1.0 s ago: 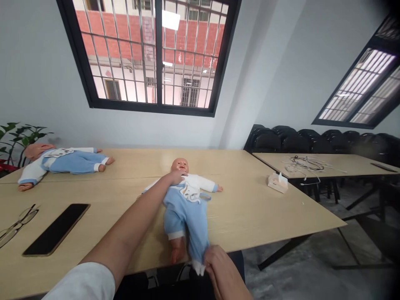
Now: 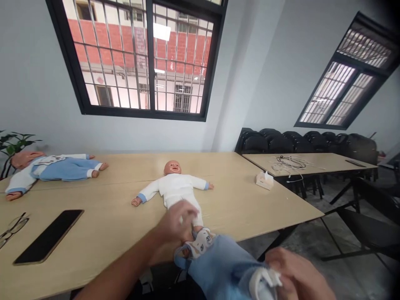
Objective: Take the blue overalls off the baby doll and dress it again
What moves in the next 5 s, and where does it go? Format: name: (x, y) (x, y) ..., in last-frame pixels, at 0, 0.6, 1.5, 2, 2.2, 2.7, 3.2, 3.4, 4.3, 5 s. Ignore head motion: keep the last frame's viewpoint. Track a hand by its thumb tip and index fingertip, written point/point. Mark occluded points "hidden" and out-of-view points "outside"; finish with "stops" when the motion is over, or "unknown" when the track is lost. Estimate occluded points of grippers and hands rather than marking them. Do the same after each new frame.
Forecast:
blue doll overalls: hidden (202, 215) (197, 222) (211, 297) outside (181, 173) (176, 218) (176, 217) (181, 212) (182, 206)
left hand: (192, 216)/(197, 214) (169, 201)/(163, 190) (166, 209)/(169, 190) outside outside (155, 157)/(150, 141) (162, 200)/(165, 196) (163, 194)/(162, 184) (176, 189)/(173, 186) (175, 198)/(174, 197)

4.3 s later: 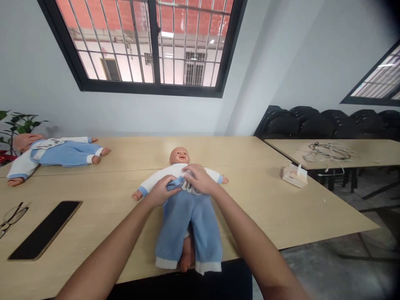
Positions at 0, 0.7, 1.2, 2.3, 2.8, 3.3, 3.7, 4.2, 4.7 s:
baby doll in white clothes: (182, 190) (182, 190) (182, 190) (179, 190) (177, 182) (178, 175) stops
blue doll overalls: (188, 215) (188, 211) (192, 215) (208, 247) (208, 244) (200, 240) (188, 237) (182, 232) (181, 232)
left hand: (182, 187)/(179, 183) (180, 201)/(179, 197) (181, 205)/(187, 199) (190, 248)/(192, 237) (194, 259)/(193, 248) (178, 227)/(180, 221) (168, 201)/(167, 193) (170, 199)/(173, 198) (172, 203)/(174, 190)
right hand: (187, 174)/(187, 171) (186, 190)/(187, 191) (186, 205)/(182, 200) (170, 206)/(186, 211) (165, 193)/(173, 196) (180, 186)/(181, 177) (178, 187)/(185, 177) (178, 183)/(186, 175) (183, 182)/(169, 192)

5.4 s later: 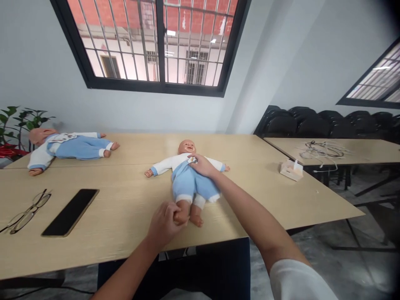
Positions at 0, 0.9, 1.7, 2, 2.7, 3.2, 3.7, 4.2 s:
blue doll overalls: (193, 182) (191, 193) (195, 191) (198, 197) (197, 193) (198, 195) (200, 193) (202, 196)
left hand: (181, 216)/(178, 213) (193, 187)/(190, 176) (172, 164)/(175, 168) (174, 166)/(184, 177) unknown
right hand: (190, 164)/(188, 157) (197, 190)/(199, 191) (209, 179)/(209, 181) (205, 181)/(198, 181) (204, 173)/(202, 172) (202, 187)/(197, 184) (206, 177)/(200, 175) (207, 187)/(201, 184)

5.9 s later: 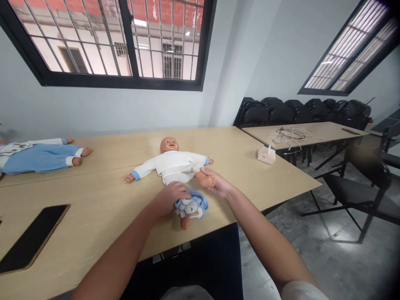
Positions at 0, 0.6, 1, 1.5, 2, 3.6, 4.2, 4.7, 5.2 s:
baby doll in white clothes: (176, 169) (176, 170) (176, 170) (176, 170) (176, 170) (181, 173) stops
blue doll overalls: (191, 204) (189, 189) (191, 189) (194, 188) (195, 189) (192, 185) (194, 190) (195, 189) (194, 186)
left hand: (185, 205)/(192, 202) (176, 188)/(178, 186) (179, 186)/(181, 188) (187, 192)/(191, 187) (188, 195)/(192, 187) (213, 223)/(211, 205) (179, 198)/(173, 194) (183, 201)/(185, 192) (179, 195)/(177, 194)
right hand: (200, 168)/(196, 169) (187, 179)/(185, 173) (188, 179)/(187, 172) (188, 181)/(184, 179) (192, 180)/(186, 180) unknown

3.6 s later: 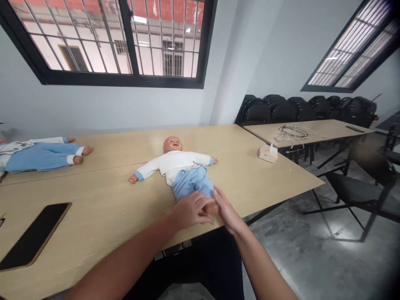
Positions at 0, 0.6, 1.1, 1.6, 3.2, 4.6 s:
blue doll overalls: (193, 183) (195, 188) (196, 188) (195, 184) (179, 188) hidden
left hand: (214, 221)/(212, 204) (180, 196)/(174, 192) (184, 199)/(186, 190) (180, 194)/(178, 192) (190, 237)/(186, 223) (184, 248)/(185, 242)

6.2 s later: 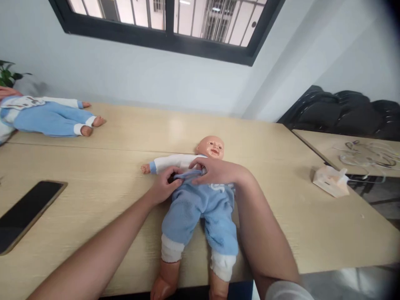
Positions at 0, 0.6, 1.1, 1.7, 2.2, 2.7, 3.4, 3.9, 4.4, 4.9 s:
baby doll in white clothes: (203, 196) (203, 196) (200, 193) (200, 192) (202, 189) (200, 191) (197, 192) (197, 190) (197, 195) (204, 189)
blue doll overalls: (201, 208) (200, 209) (195, 207) (194, 206) (198, 204) (195, 202) (194, 203) (194, 202) (197, 202) (201, 197)
left hand: (181, 179)/(182, 176) (175, 174)/(175, 172) (173, 172)/(173, 169) (175, 174)/(176, 173) (173, 172)/(172, 173) (166, 163)/(164, 165) (167, 165)/(166, 167) (175, 169)/(168, 169) (174, 177)/(174, 169) (158, 164)/(161, 162)
right hand: (194, 183)/(190, 170) (192, 183)/(191, 175) (181, 161)/(173, 153) (179, 164)/(168, 157) (194, 153)/(185, 148) (195, 160)/(181, 157) (172, 163)/(173, 164) (171, 156)/(177, 163) (179, 151)/(183, 153) (206, 150)/(208, 150)

